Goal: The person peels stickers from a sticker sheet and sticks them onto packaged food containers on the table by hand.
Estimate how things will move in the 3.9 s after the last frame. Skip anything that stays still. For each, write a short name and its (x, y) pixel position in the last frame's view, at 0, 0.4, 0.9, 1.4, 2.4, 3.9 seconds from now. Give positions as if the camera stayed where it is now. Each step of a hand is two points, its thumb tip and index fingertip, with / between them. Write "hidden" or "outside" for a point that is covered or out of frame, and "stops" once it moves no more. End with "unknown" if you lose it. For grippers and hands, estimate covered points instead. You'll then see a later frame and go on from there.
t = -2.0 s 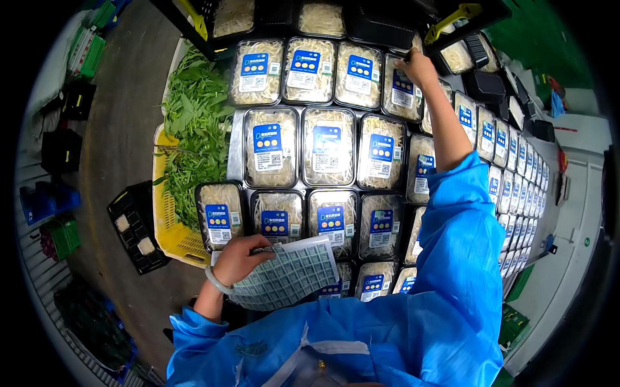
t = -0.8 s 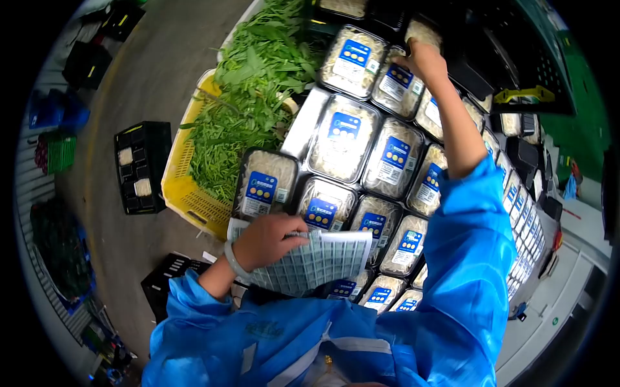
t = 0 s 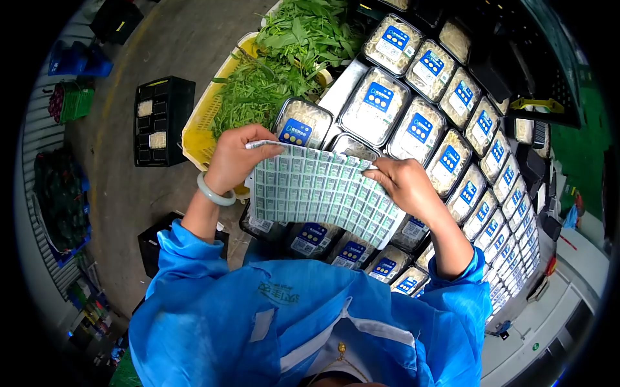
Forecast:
sheet of green and white stickers: (325, 192) (309, 217) (305, 223) (309, 204) (300, 200) (315, 225)
left hand: (280, 151)/(275, 145) (275, 157)/(274, 154) (275, 165)/(275, 163) (262, 148)/(261, 151) (257, 153)/(254, 155) (274, 170)/(270, 172)
right hand: (367, 176)/(378, 173) (359, 195)/(374, 200) (318, 194)/(332, 175) (336, 148)/(337, 143) (383, 80)/(388, 77) (458, 153)/(471, 145)

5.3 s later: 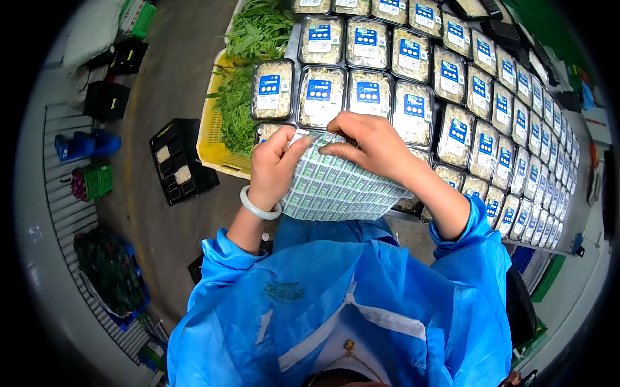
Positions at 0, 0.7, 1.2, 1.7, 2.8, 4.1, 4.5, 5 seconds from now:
sheet of green and white stickers: (339, 184) (303, 192) (212, 180) (196, 174) (208, 174) (269, 192) (299, 200) (304, 206)
small green and white stickers: hidden (376, 104) (336, 92) (295, 83) hidden hidden hidden hidden
left hand: (307, 140)/(306, 142) (257, 150)/(261, 153) (173, 149)/(176, 153) (167, 150)/(169, 155) (182, 140)/(186, 142) (221, 137)/(231, 141) (252, 139)/(262, 145) (278, 151)/(269, 137)
right hand: (327, 155)/(334, 133) (371, 87)/(375, 90) (331, 77)/(339, 75) (288, 71)/(302, 67) (237, 138)/(248, 127) (323, 194)/(337, 182) (347, 221)/(371, 208) (341, 221)/(348, 218)

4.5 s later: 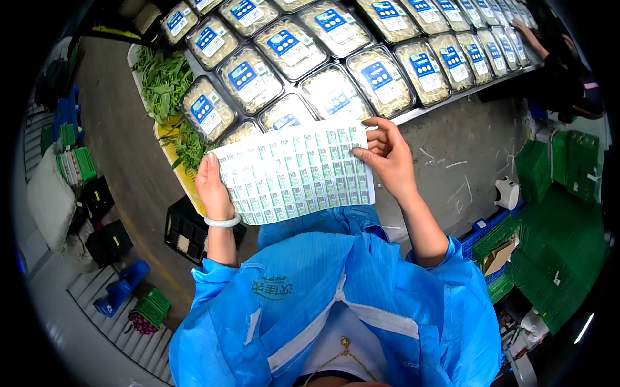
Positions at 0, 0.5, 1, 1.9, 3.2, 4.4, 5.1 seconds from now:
sheet of green and white stickers: (294, 171) (300, 171) (294, 201) (274, 202) (267, 189) (461, 237) (543, 207)
left hand: (210, 155)/(225, 154) (235, 143)/(216, 137) (312, 170)/(309, 166) (292, 169)/(282, 171) (284, 159)/(276, 159) (481, 228)/(478, 226) (548, 204)/(556, 194)
right hand: (354, 152)/(365, 123) (349, 159)/(354, 151) (334, 167)/(340, 154) (320, 173)/(313, 168) (369, 82)/(370, 80) (476, 225)/(481, 211) (540, 219)/(541, 214)

